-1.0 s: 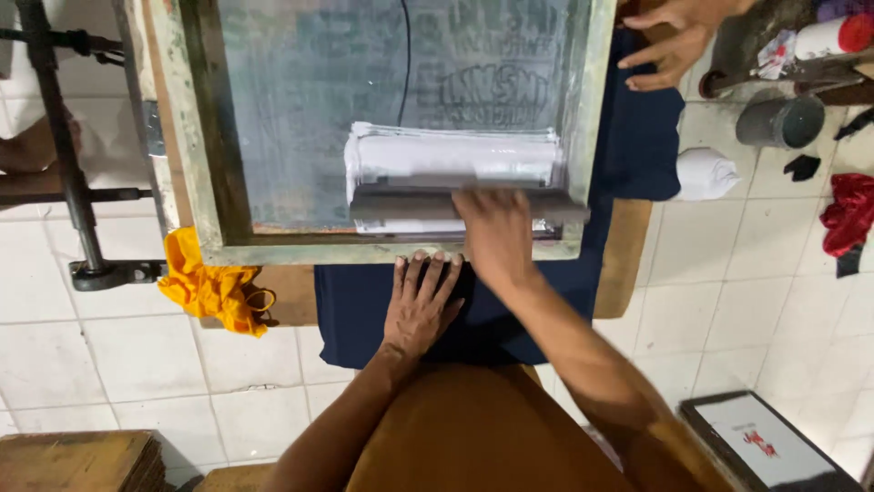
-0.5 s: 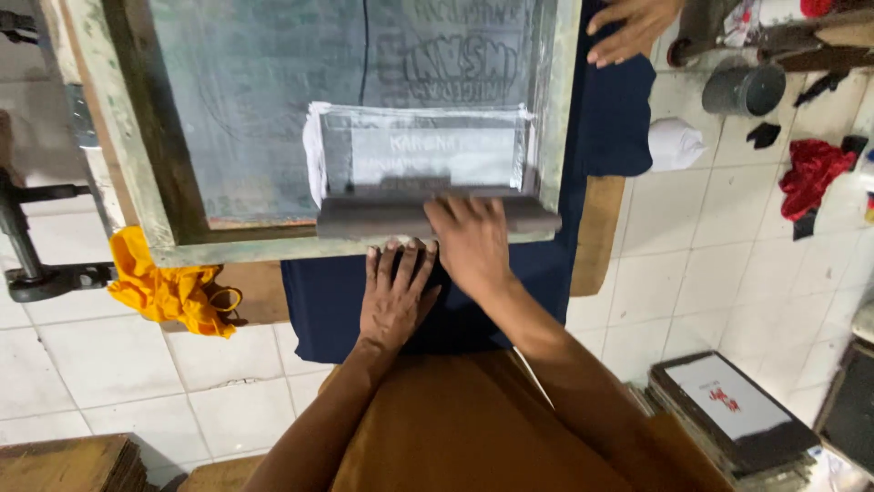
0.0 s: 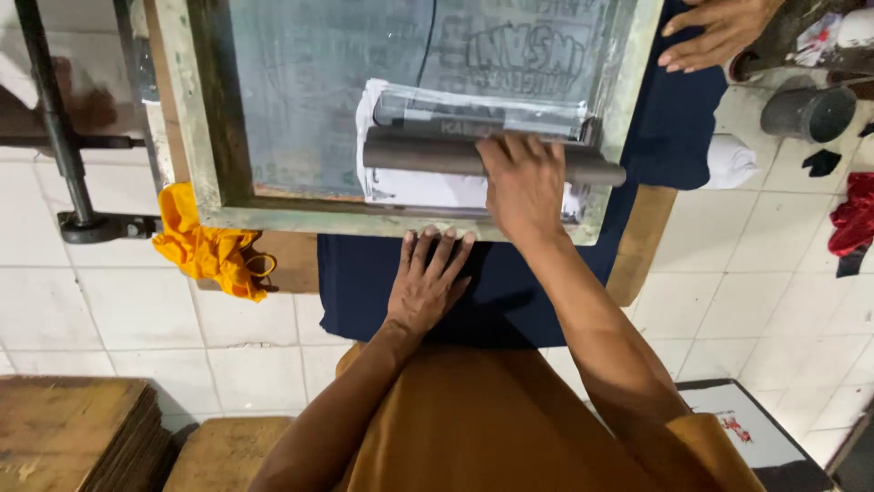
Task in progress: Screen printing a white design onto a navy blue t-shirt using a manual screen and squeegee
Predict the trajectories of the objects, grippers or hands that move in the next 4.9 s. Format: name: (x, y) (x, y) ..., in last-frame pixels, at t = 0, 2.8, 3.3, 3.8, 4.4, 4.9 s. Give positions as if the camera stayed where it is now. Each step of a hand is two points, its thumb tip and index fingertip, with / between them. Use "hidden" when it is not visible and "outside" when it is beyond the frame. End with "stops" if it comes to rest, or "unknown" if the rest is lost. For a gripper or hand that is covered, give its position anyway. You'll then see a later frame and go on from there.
wooden screen printing frame: (410, 82) outside outside (231, 311) (409, 67) (424, 33)
dark squeegee: (492, 156) (490, 222) stops
right hand: (494, 168)/(482, 147) (458, 443)/(455, 427) (456, 442)/(452, 422) (507, 331)/(493, 319) (618, 204)/(621, 183) (613, 193)/(624, 170)

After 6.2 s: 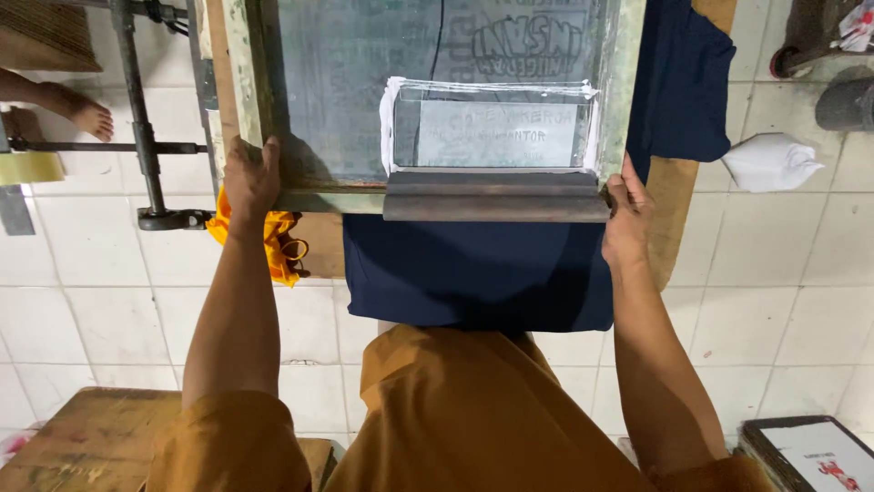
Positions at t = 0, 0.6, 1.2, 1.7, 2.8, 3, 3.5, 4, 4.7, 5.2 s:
wooden screen printing frame: (434, 68) (431, 72) (431, 72) (431, 72) (423, 50) (423, 50) (423, 50) (409, 45) (404, 55) (406, 41)
dark squeegee: (494, 198) (494, 198) (494, 198) (494, 198) (494, 198) (494, 198) (494, 198) (485, 184) (493, 130) (481, 155)
left hand: (272, 138)/(254, 152) (267, 203)/(239, 201) (377, 326)/(371, 322) (357, 357)/(357, 363) (372, 220)/(347, 190) (372, 214)/(351, 187) (375, 203)/(357, 178) (471, 262)/(473, 227) (484, 246)/(483, 198) (485, 242)/(482, 201)
right hand: (612, 177)/(625, 153) (647, 244)/(692, 242) (575, 341)/(579, 334) (598, 367)/(598, 375) (609, 208)/(615, 194) (606, 203)/(616, 189) (607, 196)/(617, 182) (472, 189)/(467, 170) (491, 145)/(490, 129) (472, 141)/(467, 139)

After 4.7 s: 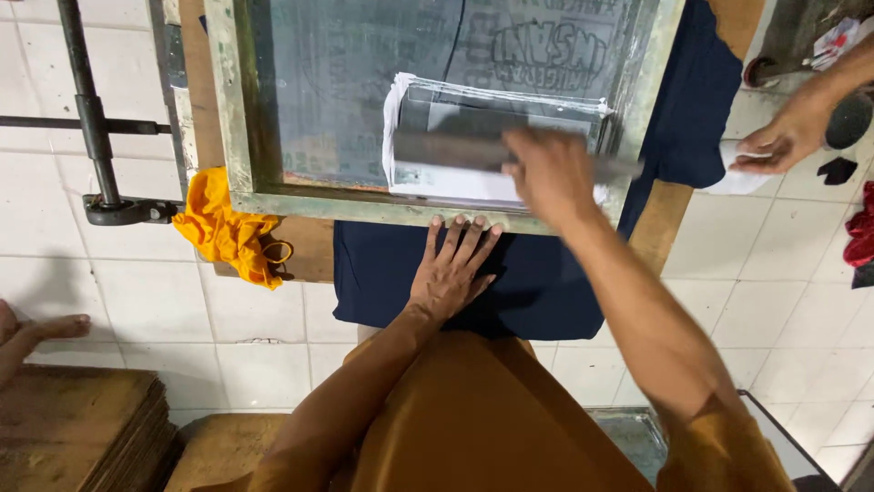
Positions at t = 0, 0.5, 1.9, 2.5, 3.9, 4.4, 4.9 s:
wooden screen printing frame: (437, 79) (442, 65) (443, 94) (454, 82) (178, 476) (212, 465) (211, 276)
dark squeegee: (512, 154) (501, 187) (503, 218) (495, 208) stops
left hand: (494, 273)/(500, 230) (497, 272)/(499, 232) (471, 282)/(481, 249) (262, 113)/(250, 156) unknown
right hand: (512, 175)/(513, 158) (501, 178)/(496, 176) (500, 222)/(491, 209) (652, 178)/(636, 191) (407, 350)/(408, 352) (404, 364)/(394, 353) (488, 285)/(475, 269)

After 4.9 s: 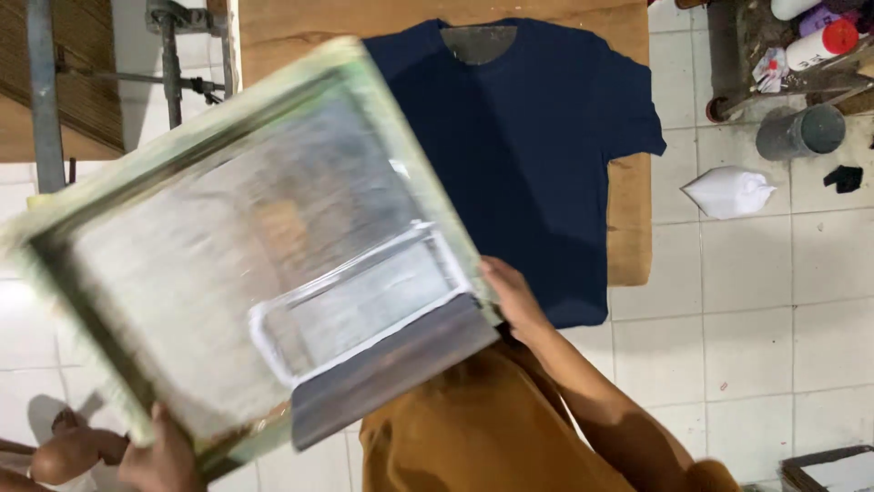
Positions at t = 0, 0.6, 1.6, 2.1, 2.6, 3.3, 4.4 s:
wooden screen printing frame: (253, 267) (411, 118) (396, 128) (421, 144) (416, 155) (412, 146) (412, 146)
navy blue t-shirt: (498, 164) (498, 164) (498, 164) (498, 164) (498, 164) (498, 164) (484, 305)
right hand: (485, 268)/(473, 261) (586, 161)/(585, 148) (575, 181)/(582, 163) (576, 177)/(583, 157) (577, 179)/(584, 159) (598, 213)/(621, 196) (600, 376)/(600, 389)

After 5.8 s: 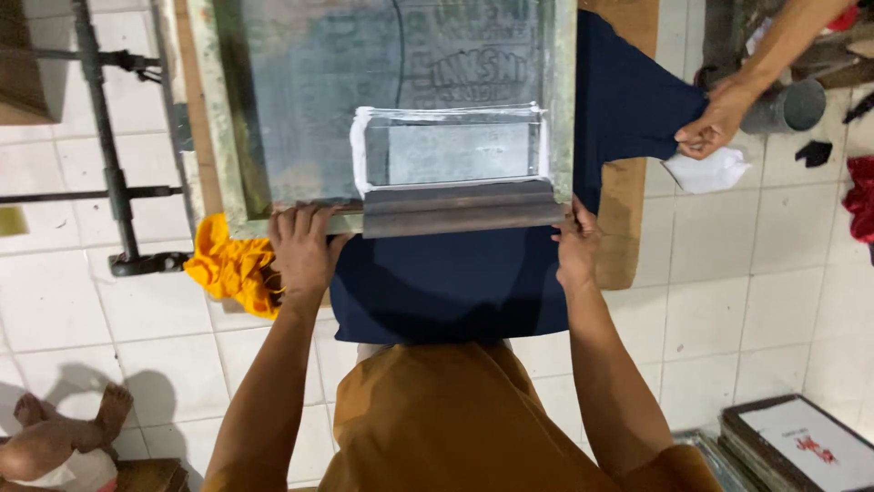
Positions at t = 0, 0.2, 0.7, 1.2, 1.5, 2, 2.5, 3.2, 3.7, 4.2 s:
dark squeegee: (462, 209) (462, 209) (462, 209) (462, 209) (465, 184) (466, 174) (455, 164) (463, 170) (465, 202) (369, 489)
left hand: (348, 240)/(330, 209) (349, 232)/(330, 205) (353, 230)/(332, 205) (352, 217)/(328, 202) (396, 230)/(312, 180) (403, 213)/(317, 175) (402, 208)/(321, 172) (402, 207)/(319, 171) (397, 208)/(318, 172) (249, 164)/(215, 172)
right hand: (564, 208)/(572, 193) (565, 202)/(572, 189) (567, 206)/(576, 188) (527, 213)/(543, 191) (462, 205)/(452, 179) (460, 178)/(458, 161) (450, 157)/(441, 144) (464, 167)/(449, 152) (454, 185)/(443, 174) (565, 156)/(563, 147)

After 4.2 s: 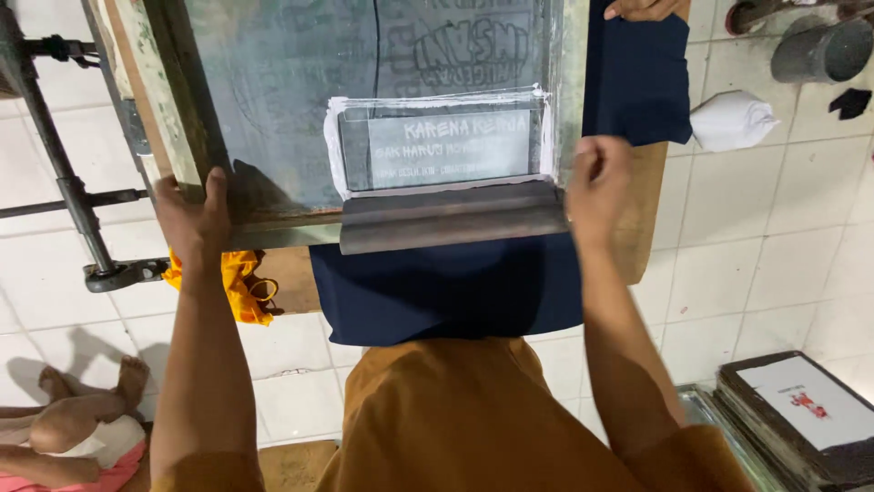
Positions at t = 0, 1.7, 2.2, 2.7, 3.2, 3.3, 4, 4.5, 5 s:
wooden screen printing frame: (362, 85) outside outside outside (198, 294) (235, 233) (355, 70) (369, 68) (379, 83)
right hand: (570, 160)/(568, 150) (370, 391)/(377, 380) (387, 394)/(376, 391) (397, 417)/(382, 396) (467, 294)/(455, 267) (498, 267)/(491, 242) (570, 171)/(574, 154) (576, 174)/(585, 153) (574, 177)/(584, 156)

